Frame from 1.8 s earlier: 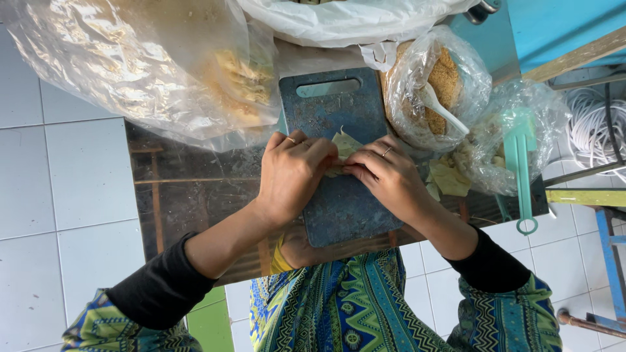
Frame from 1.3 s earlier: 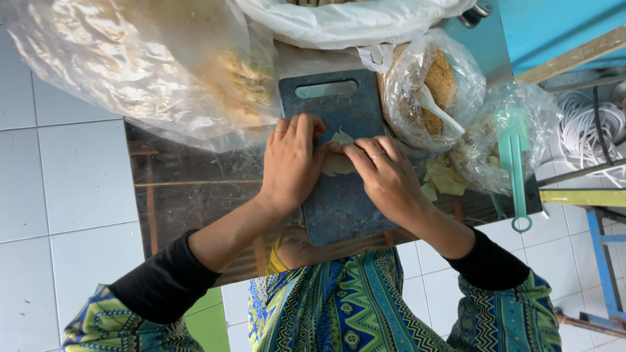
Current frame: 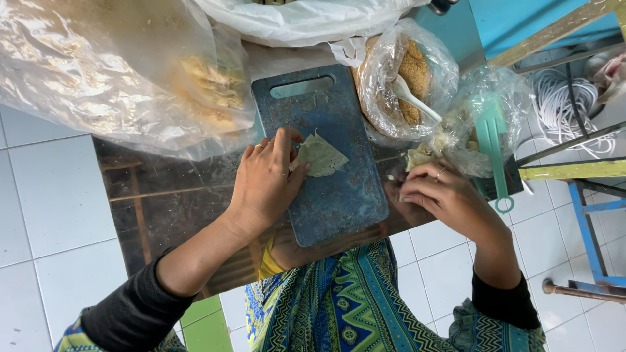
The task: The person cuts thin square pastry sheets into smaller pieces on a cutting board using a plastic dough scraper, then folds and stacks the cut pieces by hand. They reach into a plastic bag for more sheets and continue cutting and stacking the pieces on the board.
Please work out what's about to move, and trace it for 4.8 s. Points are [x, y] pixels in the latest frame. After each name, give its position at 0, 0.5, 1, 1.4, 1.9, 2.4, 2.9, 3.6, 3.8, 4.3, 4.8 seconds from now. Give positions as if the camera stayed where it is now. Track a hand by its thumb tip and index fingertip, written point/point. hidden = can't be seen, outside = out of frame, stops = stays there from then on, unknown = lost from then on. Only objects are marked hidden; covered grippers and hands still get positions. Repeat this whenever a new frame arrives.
thin pastry wrapper: [320, 156] [311, 153] [308, 150] [309, 148] [322, 153] stops
small torn pastry piece: [404, 193] [330, 160] [313, 165] [310, 166] [321, 168] stops
white plastic spoon: [413, 98] [413, 98] [413, 98] [413, 98] [407, 92] [414, 87] [418, 87] [346, 148] [340, 155] [341, 151] [434, 82]
left hand: [306, 164]/[296, 141] [300, 160]/[295, 137] [304, 160]/[296, 136] [304, 165]/[298, 139] [302, 168]/[300, 140] [306, 171]/[299, 140] [309, 168]/[299, 140] [309, 172]/[301, 138] [310, 172]/[302, 137] [306, 172]/[301, 137] [307, 177]/[306, 140]
right hand: [406, 199]/[404, 191] [323, 176]/[323, 159] [322, 170]/[323, 155] [315, 172]/[317, 157] [413, 94]/[423, 88] [422, 98]/[427, 89] [438, 89]/[435, 84] [370, 151]/[364, 142] [362, 162]/[360, 149] [366, 160]/[364, 151] [422, 113]/[432, 109]

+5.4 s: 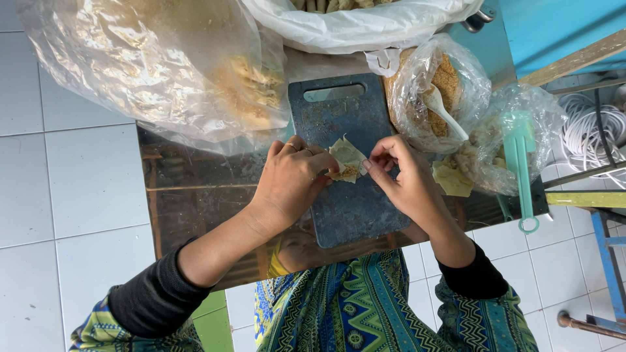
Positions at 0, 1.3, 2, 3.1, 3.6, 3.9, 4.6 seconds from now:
thin pastry wrapper: [346, 161] [341, 156] [339, 153] [336, 138] [354, 117] [582, 114] hidden
left hand: [325, 182]/[332, 172] [333, 172]/[330, 164] [333, 163]/[329, 159] [326, 137]/[312, 122] [323, 144]/[318, 117] [324, 141]/[322, 124] [322, 147]/[314, 139]
right hand: [365, 163]/[375, 154] [352, 172]/[353, 161] [347, 163]/[351, 156] [358, 153]/[346, 133] [371, 131]/[371, 112] [578, 124]/[590, 136] [329, 127]/[331, 113]

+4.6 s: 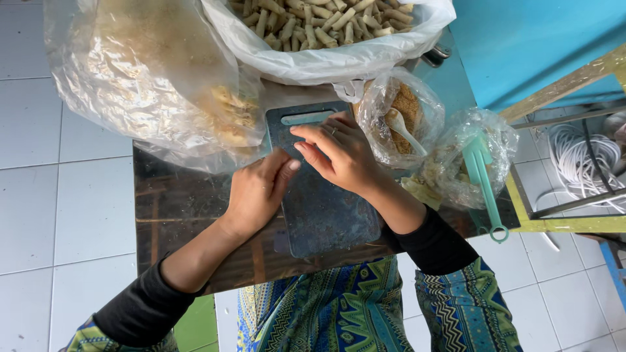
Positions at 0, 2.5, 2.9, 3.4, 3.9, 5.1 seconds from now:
large clear plastic bag of pastry sheets: [156, 78] [177, 73] [161, 71] [156, 80] stops
left hand: [295, 165]/[288, 157] [204, 37]/[189, 29] [269, 135]/[260, 134] [239, 149]/[223, 150] [212, 204]/[219, 165] [212, 154]/[213, 139]
right hand: [298, 145]/[297, 132] [245, 93]/[254, 94] [254, 130]/[261, 125] [397, 165]/[394, 156] [415, 200]/[414, 192] [244, 166]/[269, 108]

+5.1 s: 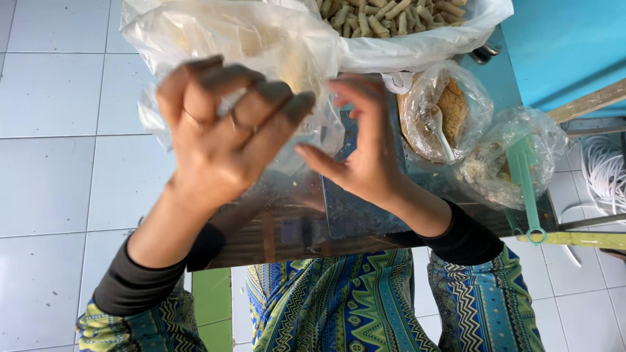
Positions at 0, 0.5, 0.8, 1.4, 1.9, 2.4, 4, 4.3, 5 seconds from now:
large clear plastic bag of pastry sheets: [240, 64] [240, 78] [240, 78] [239, 86] [237, 80] [235, 86] [223, 53] [226, 64] [222, 43]
stack of folded pastry sheets: hidden hidden hidden hidden [263, 112] [258, 153] [72, 42] [231, 21] [237, 65]
left hand: [282, 128]/[289, 114] [279, 106]/[283, 81] [318, 73]/[276, 20] [321, 101]/[322, 62] [305, 123]/[297, 86] [251, 172]/[252, 143] outside outside [234, 45]/[261, 32]
right hand: [302, 145]/[336, 90] [338, 111]/[346, 109] [339, 109]/[347, 106] [332, 117]/[339, 113] [340, 113]/[346, 110] [339, 113]/[345, 111] [218, 133]/[242, 74] [210, 102]/[211, 81] [285, 108]/[282, 97]

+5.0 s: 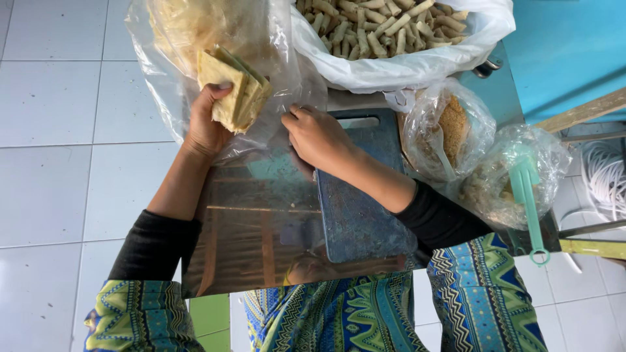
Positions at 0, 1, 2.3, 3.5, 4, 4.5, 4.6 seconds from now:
large clear plastic bag of pastry sheets: [220, 64] [226, 83] stops
stack of folded pastry sheets: [235, 88] [336, 147] [348, 162] [346, 163] [347, 167] [352, 167] [347, 167]
stack of folded pastry sheets: hidden [340, 160] [297, 175] [301, 146] stops
stack of folded pastry sheets: hidden [331, 172] [288, 206] [288, 177] stops
left hand: [232, 69]/[259, 53] [333, 179]/[328, 145] [263, 189]/[246, 171] [353, 189]/[344, 146] [350, 189]/[336, 147] [354, 186]/[346, 143] [344, 178]/[343, 144]
right hand: [284, 129]/[281, 118] [358, 174]/[353, 141] [367, 165]/[375, 143] [363, 174]/[362, 170] [364, 184]/[360, 178] [366, 182]/[362, 177] [373, 172]/[367, 170]

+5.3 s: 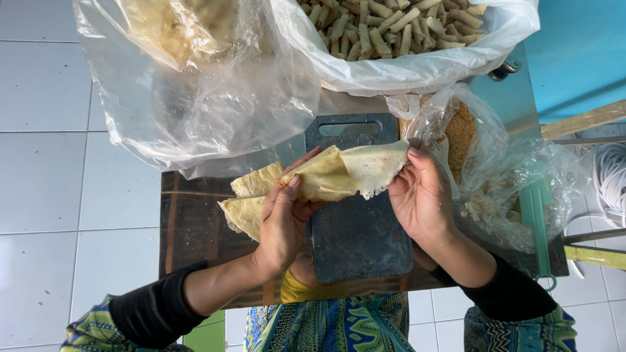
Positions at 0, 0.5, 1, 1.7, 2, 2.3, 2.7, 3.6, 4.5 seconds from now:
stack of folded pastry sheets: [321, 176] [300, 162] [290, 156] [301, 155] [327, 173] [332, 176] [329, 180] [295, 158] [293, 156]
single thin pastry sheet: [375, 166] [420, 137] [354, 155] stops
single thin pastry sheet: hidden hidden hidden hidden hidden hidden [363, 168] [357, 157] [357, 157]
left hand: [292, 178]/[316, 153] [266, 165]/[285, 137] [256, 163]/[275, 131] [270, 162]/[288, 131] [305, 179]/[323, 148] [338, 199]/[328, 149] [328, 194]/[327, 152] [290, 172]/[286, 131] [291, 171]/[286, 129]
right hand: [418, 151]/[408, 144] [452, 122]/[429, 113] [348, 181]/[337, 161] [355, 177]/[348, 161] [334, 204]/[338, 188] [353, 187]/[356, 178] [389, 153]/[386, 148] [360, 191]/[342, 175] [375, 182]/[351, 163]

